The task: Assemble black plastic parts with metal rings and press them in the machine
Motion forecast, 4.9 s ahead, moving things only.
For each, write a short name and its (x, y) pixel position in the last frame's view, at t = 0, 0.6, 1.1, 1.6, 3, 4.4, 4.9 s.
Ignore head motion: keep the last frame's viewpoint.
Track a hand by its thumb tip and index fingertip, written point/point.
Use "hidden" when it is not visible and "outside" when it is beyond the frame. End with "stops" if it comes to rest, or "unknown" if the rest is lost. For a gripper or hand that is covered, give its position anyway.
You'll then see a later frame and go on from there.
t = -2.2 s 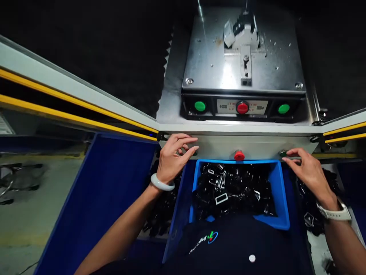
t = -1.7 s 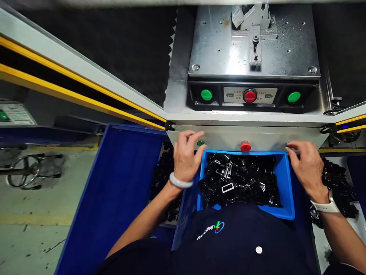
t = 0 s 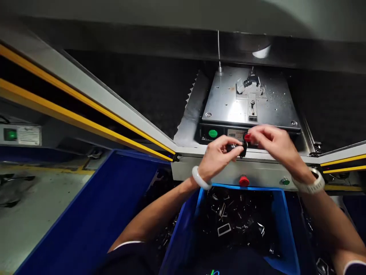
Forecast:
black plastic part with metal ring: (250, 80) (280, 139) hidden hidden hidden hidden hidden
black plastic part with metal ring: (239, 148) (247, 112) (253, 85) hidden hidden (287, 144) hidden
black plastic part with metal ring: hidden hidden hidden hidden (239, 189) hidden (250, 82)
right hand: (251, 130)/(250, 132) (279, 141)/(280, 125) (294, 191)/(293, 183) (285, 180)/(289, 180) (247, 195)/(250, 195) (284, 146)/(286, 134) unknown

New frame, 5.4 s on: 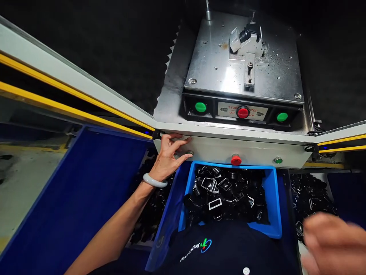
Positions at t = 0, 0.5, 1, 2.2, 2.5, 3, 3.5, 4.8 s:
black plastic part with metal ring: (249, 32) (249, 32) (249, 32) (249, 32) (249, 32) (255, 23) hidden hidden
black plastic part with metal ring: hidden hidden hidden (233, 170) (235, 155) (226, 32) (244, 7) (244, 37)
left hand: (193, 152)/(189, 142) (193, 150)/(189, 140) (201, 187)/(208, 177) (231, 177)/(229, 167) (236, 165)/(235, 151) (223, 39)/(219, 39) (250, 26)/(245, 15) (234, 178)/(232, 176)
right hand: (300, 249)/(293, 243) (282, 159)/(279, 157) (256, 190)/(254, 192) (243, 179)/(242, 176) (242, 161)/(244, 160) (244, 15)/(266, 12) unknown

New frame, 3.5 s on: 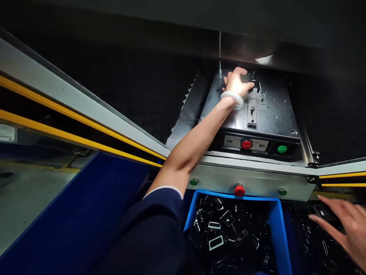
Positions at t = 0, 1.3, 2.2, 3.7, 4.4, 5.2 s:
black plastic part with metal ring: (247, 79) (248, 94) (248, 94) hidden hidden hidden
black plastic part with metal ring: hidden hidden (245, 209) (249, 89) stops
left hand: (251, 86)/(248, 80) (238, 213)/(235, 211) (237, 219)/(242, 207) (240, 105)/(237, 97) (197, 185)/(198, 174) (241, 241)/(240, 227)

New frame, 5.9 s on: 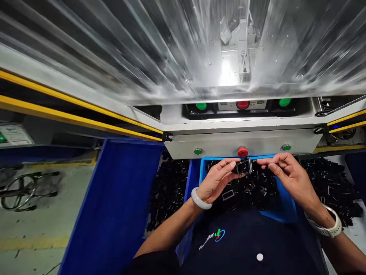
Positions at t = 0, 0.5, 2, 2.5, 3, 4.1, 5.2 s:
black plastic part with metal ring: (244, 167) (246, 160) (238, 15) stops
black plastic part with metal ring: hidden hidden hidden hidden hidden (241, 159) (227, 156)
left hand: (238, 162)/(242, 161) (242, 159)/(244, 156) (202, 126)/(204, 124) (199, 149)/(202, 140) (233, 168)/(227, 161) (234, 167)/(237, 156) (223, 156)/(217, 156)
right hand: (268, 164)/(268, 162) (248, 160)/(253, 158) (314, 165)/(315, 154) (287, 145)/(288, 147) (275, 170)/(269, 171) (256, 162)/(255, 161) (263, 160)/(263, 161)

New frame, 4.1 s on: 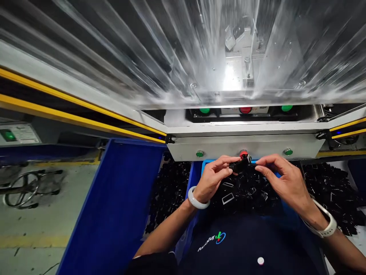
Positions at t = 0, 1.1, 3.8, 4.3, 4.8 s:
black plastic part with metal ring: (238, 31) (238, 31) (276, 89) hidden hidden
black plastic part with metal ring: (242, 163) (229, 160) (218, 17) (230, 7) outside
left hand: (236, 171)/(239, 160) (225, 159)/(219, 160) (219, 27)/(212, 35) unknown
right hand: (258, 167)/(257, 166) (265, 165)/(264, 166) (276, 90)/(278, 72) (320, 174)/(315, 159) (289, 160)/(285, 153)

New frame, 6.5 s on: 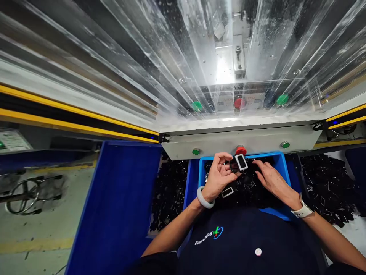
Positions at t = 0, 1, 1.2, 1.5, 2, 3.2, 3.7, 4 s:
black plastic part with metal ring: hidden (225, 3) (225, 3) (233, 2) hidden hidden hidden hidden
black plastic part with metal ring: (239, 163) (237, 145) (227, 112) (211, 20) hidden hidden hidden hidden
black plastic part with metal ring: hidden hidden hidden hidden hidden (221, 167) (240, 172) (232, 165)
left hand: (242, 174)/(230, 161) (238, 150)/(238, 142) (225, 114)/(226, 112) (203, 12)/(203, 17) unknown
right hand: (258, 171)/(252, 164) (244, 148)/(247, 150) (238, 109)/(239, 112) (220, 1)/outside (313, 164)/(313, 149) (259, 179)/(258, 177) (261, 181)/(260, 180) (264, 180)/(264, 181)

